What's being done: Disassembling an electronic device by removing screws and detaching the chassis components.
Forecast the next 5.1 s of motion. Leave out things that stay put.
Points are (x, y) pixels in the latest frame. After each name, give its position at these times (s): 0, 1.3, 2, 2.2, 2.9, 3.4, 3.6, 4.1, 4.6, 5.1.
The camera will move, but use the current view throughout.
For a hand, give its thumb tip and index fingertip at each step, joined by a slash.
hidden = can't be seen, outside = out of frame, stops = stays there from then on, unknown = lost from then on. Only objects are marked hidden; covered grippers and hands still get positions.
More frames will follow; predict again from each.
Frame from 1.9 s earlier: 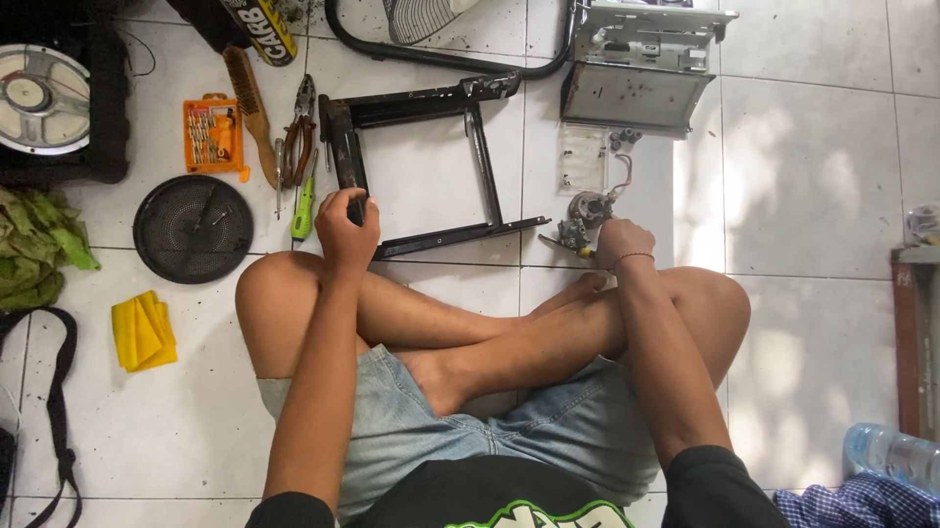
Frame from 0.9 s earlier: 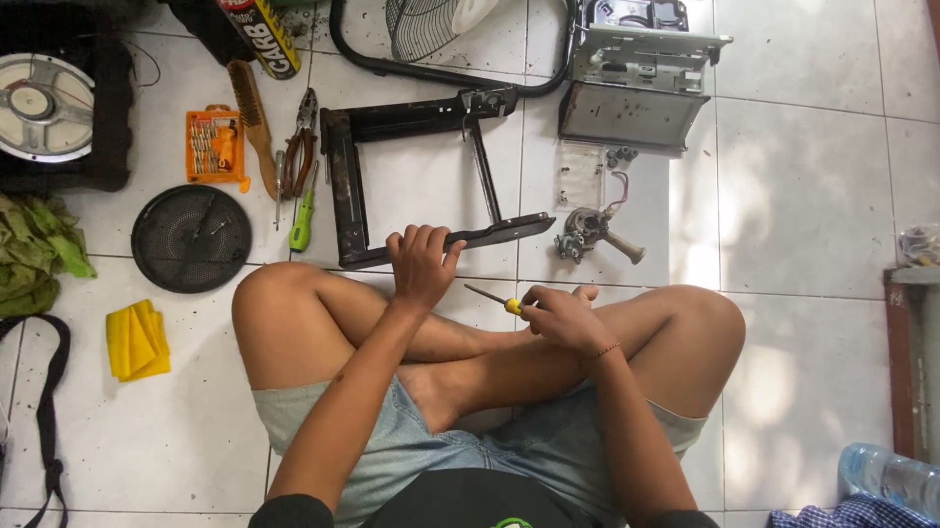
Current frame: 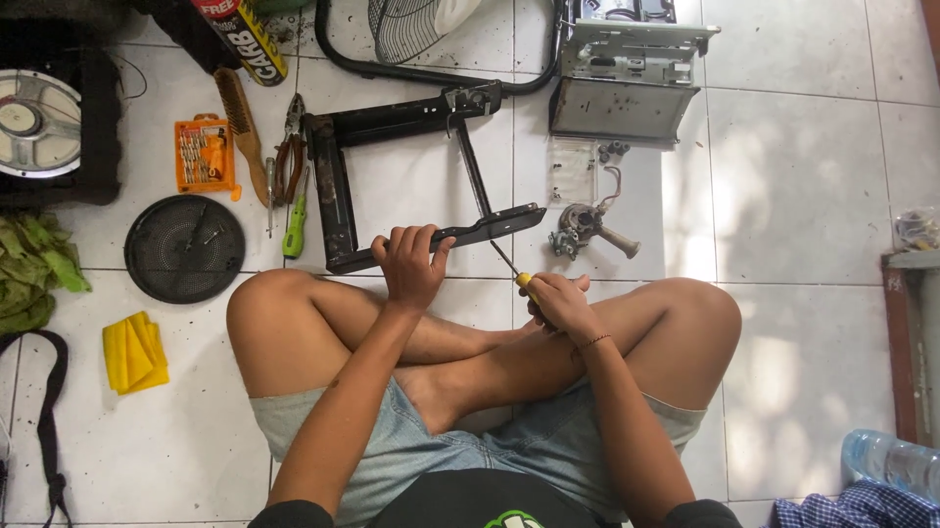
yellow and black screwdriver: (523, 279) (504, 291) stops
right hand: (537, 271)/(524, 306) (508, 293)/(497, 296) (505, 284)/(501, 296) stops

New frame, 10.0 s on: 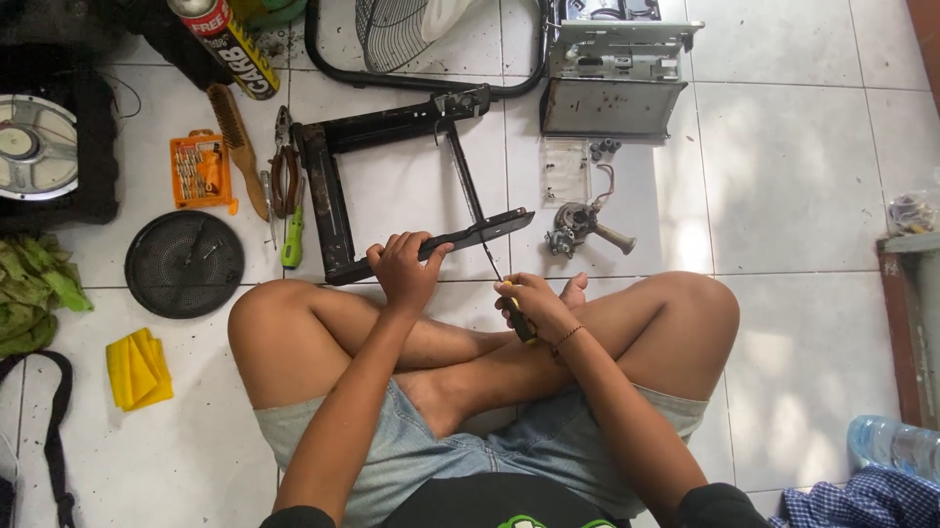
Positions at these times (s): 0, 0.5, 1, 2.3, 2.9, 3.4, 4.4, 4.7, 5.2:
long black metal side panel: (436, 245) (438, 245) (439, 243) (443, 248) (453, 251) (454, 249) (470, 250) stops
left hand: (452, 242)/(433, 240) (454, 243)/(433, 240) (455, 242)/(433, 241) (458, 247)/(436, 244) (467, 255)/(443, 249) (469, 257)/(446, 250) (475, 264)/(463, 258) stops
right hand: (497, 285)/(501, 285) (500, 285)/(504, 288) (504, 290)/(499, 291) (489, 260)/(496, 256) (506, 247)/(499, 247) (506, 241)/(499, 242) (508, 229)/(504, 255) (509, 231)/(507, 258) (516, 234)/(510, 239)

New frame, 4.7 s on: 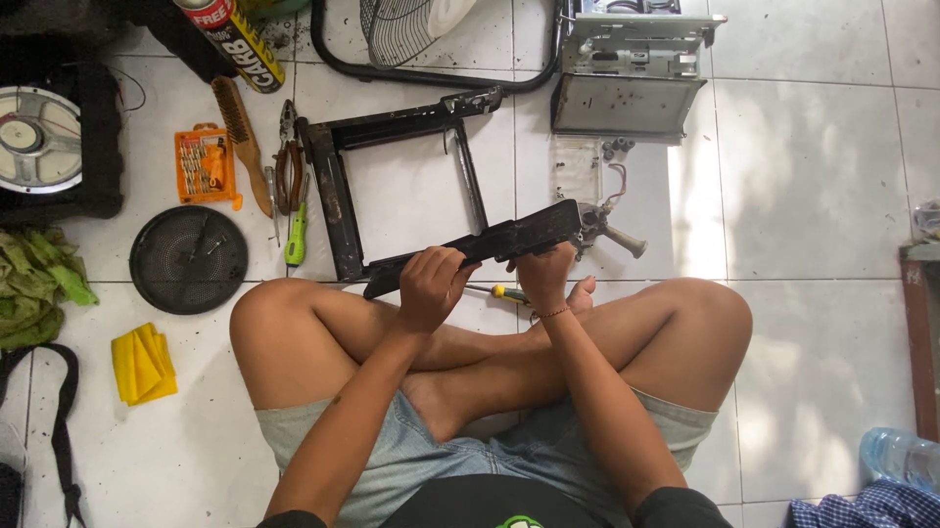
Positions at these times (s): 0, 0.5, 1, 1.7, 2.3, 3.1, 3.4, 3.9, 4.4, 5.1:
right hand: (515, 229)/(512, 257) (522, 232)/(517, 237) (520, 235)/(519, 250) (517, 234)/(516, 252) (519, 237)/(519, 238) (520, 230)/(519, 239) (519, 228)/(514, 236) (518, 230)/(518, 239) (514, 235)/(514, 248) (517, 229)/(515, 238)

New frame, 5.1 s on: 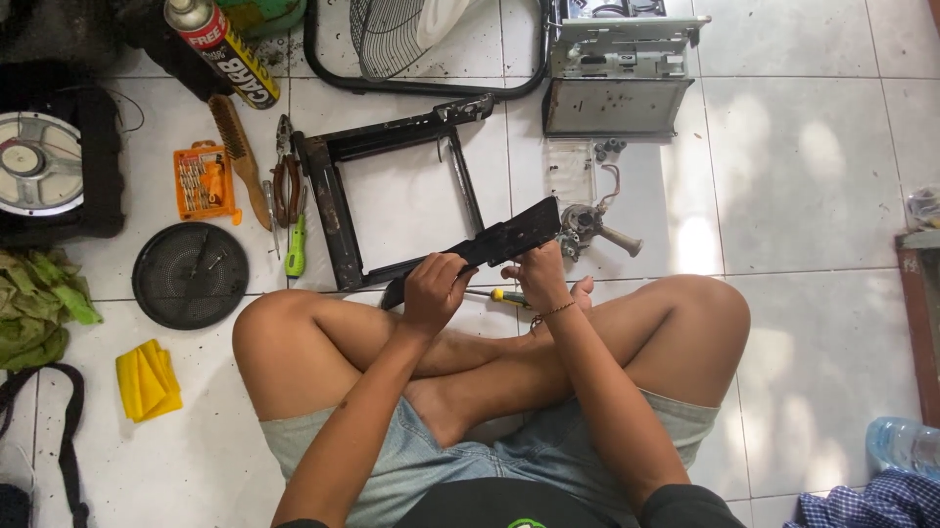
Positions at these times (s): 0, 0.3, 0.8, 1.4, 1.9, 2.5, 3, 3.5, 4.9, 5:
long black metal side panel: (476, 251) (475, 252) (474, 254) (466, 270) (465, 270) (433, 260) (493, 230) (625, 100) (631, 74) (631, 74)
left hand: (477, 267)/(468, 265) (476, 267)/(466, 266) (476, 269)/(467, 268) (473, 280)/(472, 276) (472, 278)/(470, 281) (467, 269)/(471, 274) (461, 264)/(456, 232) (463, 271)/(458, 243) (452, 277)/(442, 251) (452, 278)/(443, 252)
right hand: (513, 232)/(511, 241) (510, 235)/(508, 244) (553, 233)/(551, 218) (563, 195)/(561, 192) (544, 188)/(546, 186) (492, 279)/(490, 245) (520, 235)/(509, 232) (605, 115)/(619, 120) (517, 266)/(528, 256) (506, 313)/(516, 289)

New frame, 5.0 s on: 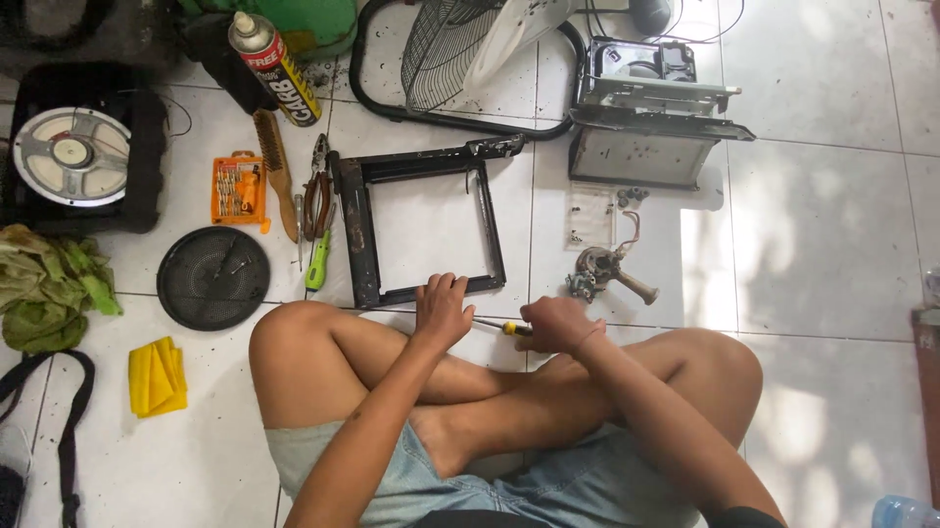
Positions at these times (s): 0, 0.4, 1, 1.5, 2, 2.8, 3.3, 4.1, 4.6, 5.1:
black metal chassis frame: (421, 226) (421, 223) (426, 229) (447, 238) (456, 230) (447, 225) (427, 219) (419, 216) stops
yellow and black screwdriver: (510, 327) (518, 337) (529, 281) (625, 233) (661, 233) (602, 239) (566, 255) (516, 326) (521, 326) (523, 323)
left hand: (471, 307)/(464, 281) (365, 244)/(336, 247) (385, 274)/(360, 259) (390, 281)/(374, 237) (402, 272)/(366, 232) (349, 256)/(399, 268) (361, 255)/(382, 273) (386, 255)/(378, 275) stops
right hand: (521, 348)/(532, 325) (536, 342)/(544, 338) (546, 282)/(544, 296) (615, 216)/(592, 246) (627, 228)/(621, 240) (578, 240)/(589, 257) (548, 256)/(561, 272) (518, 331)/(514, 330) (524, 319)/(515, 333) (526, 318)/(517, 332)

